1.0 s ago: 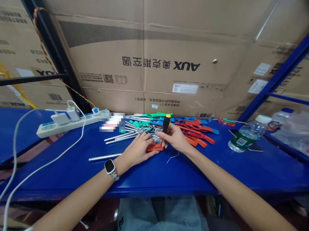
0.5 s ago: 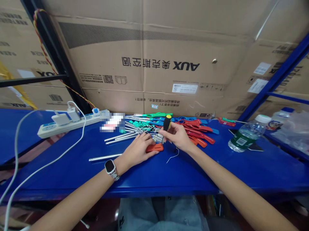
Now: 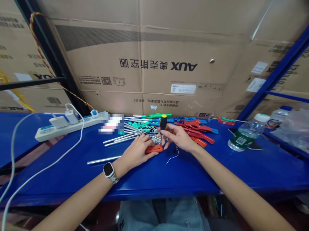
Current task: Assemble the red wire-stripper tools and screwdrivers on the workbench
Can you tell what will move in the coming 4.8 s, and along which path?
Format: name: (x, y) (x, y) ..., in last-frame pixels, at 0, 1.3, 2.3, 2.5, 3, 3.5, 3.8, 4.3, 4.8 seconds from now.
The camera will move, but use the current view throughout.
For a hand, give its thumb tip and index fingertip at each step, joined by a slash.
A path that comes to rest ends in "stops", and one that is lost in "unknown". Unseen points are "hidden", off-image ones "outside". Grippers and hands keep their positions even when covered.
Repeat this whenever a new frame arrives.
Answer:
black and yellow screwdriver: (163, 129) (177, 133) hidden hidden hidden hidden hidden hidden hidden
orange utility lighter with metal nozzle: (137, 153) (139, 153) (153, 134) (155, 123) (152, 125) (152, 126) stops
left hand: (159, 153)/(154, 149) (161, 152)/(156, 148) (151, 129)/(154, 128) (144, 127)/(144, 127) (154, 126)/(154, 120) (154, 125)/(155, 123) (152, 123)/(154, 122) (153, 123)/(152, 125) (156, 123)/(156, 127)
right hand: (160, 132)/(161, 132) (169, 127)/(174, 130) (161, 131)/(161, 139) (165, 128)/(160, 131) (162, 132)/(157, 132) (158, 139)/(156, 134) (159, 138)/(155, 137) (158, 138)/(159, 145) (155, 137)/(156, 147)

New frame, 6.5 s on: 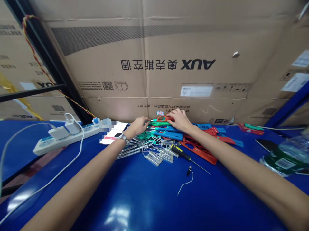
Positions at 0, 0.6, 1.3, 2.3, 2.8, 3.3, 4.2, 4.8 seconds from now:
left hand: (151, 123)/(151, 124) (151, 132)/(154, 127) (154, 126)/(158, 124) (190, 139)/(193, 138) (202, 135)/(203, 133) (189, 139)/(192, 136) (177, 132)/(172, 141) (164, 125)/(162, 130)
right hand: (168, 120)/(165, 117) (167, 130)/(165, 126) (182, 129)/(174, 127) (215, 142)/(209, 135) (212, 137)/(204, 133) (199, 137)/(192, 136) (190, 141)/(183, 133) (195, 143)/(191, 138)

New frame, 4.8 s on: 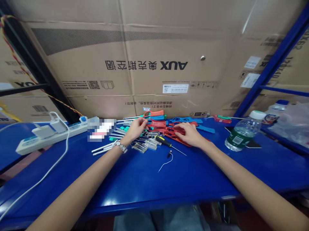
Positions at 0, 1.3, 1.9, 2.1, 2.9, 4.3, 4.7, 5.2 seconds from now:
red plastic handle shell: (177, 133) (144, 159) (144, 159) (144, 159) (144, 159) (144, 162) stops
metal nozzle tube with wire: hidden hidden hidden (119, 138) (121, 133) (108, 148) (108, 147) (108, 162)
left hand: (149, 120)/(148, 124) (125, 136)/(127, 137) (126, 135)/(129, 136) (127, 133)/(129, 134) (133, 130)/(138, 127) (127, 146)/(128, 151) (129, 152)/(129, 156) (140, 171)/(137, 169)
right hand: (176, 133)/(174, 129) (140, 144)/(143, 145) (135, 150)/(139, 146) (136, 147)/(139, 145) (145, 132)/(148, 130) (143, 158)/(144, 152) (147, 156)/(145, 156) (146, 161)/(145, 163)

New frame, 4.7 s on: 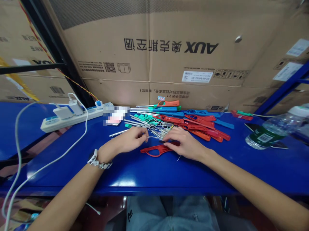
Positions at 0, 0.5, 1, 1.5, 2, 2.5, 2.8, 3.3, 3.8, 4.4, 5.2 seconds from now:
metal nozzle tube with wire: (126, 132) (127, 145) (130, 140) stops
small clear gas cartridge: hidden hidden hidden hidden hidden hidden (169, 138) (171, 139) (170, 141) (170, 143) (171, 146)
left hand: (146, 138)/(146, 142) (158, 157)/(154, 155) (156, 149)/(155, 152) (159, 152)/(160, 148) (161, 150)/(159, 151) (160, 149)/(158, 151) (160, 149)/(158, 151) (161, 150)/(158, 151) (161, 150)/(159, 151) (163, 147)/(162, 140) (163, 151)/(163, 145)
right hand: (164, 144)/(163, 144) (164, 149)/(162, 150) (164, 148)/(162, 150) (168, 155)/(160, 150) (168, 141)/(168, 141) (170, 141)/(170, 141) (170, 141)/(171, 140) (169, 142)/(170, 139) (167, 144)/(162, 140) (168, 146)/(164, 141) (169, 148)/(165, 144)

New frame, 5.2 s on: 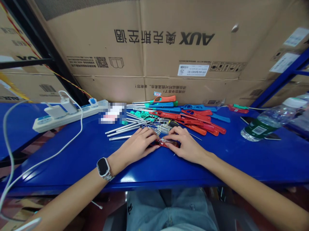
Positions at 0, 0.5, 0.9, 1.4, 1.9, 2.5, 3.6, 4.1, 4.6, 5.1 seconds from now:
left hand: (159, 146)/(160, 141) (161, 146)/(161, 140) (161, 146)/(162, 140) (161, 146)/(162, 140) (161, 146)/(165, 138) (154, 139)/(157, 138) (154, 138)/(154, 140) (152, 137)/(151, 138) (152, 136)/(151, 139) (151, 138)/(152, 142)
right hand: (165, 144)/(161, 140) (169, 143)/(162, 142) (167, 142)/(163, 141) (167, 143)/(162, 141) (167, 143)/(163, 141) (169, 142)/(165, 138) (158, 139)/(157, 140) stops

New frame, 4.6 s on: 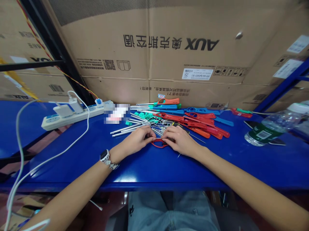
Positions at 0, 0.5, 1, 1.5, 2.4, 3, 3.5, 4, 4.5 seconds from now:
left hand: (156, 137)/(155, 140) (155, 139)/(156, 143) (152, 143)/(155, 144) (157, 146)/(155, 143) (162, 146)/(159, 141) (158, 140)/(159, 139) stops
right hand: (163, 139)/(162, 141) (163, 140)/(161, 142) (164, 141)/(164, 143) (170, 147)/(165, 140) (170, 148)/(165, 140) (167, 142)/(164, 140) (162, 138)/(163, 139) stops

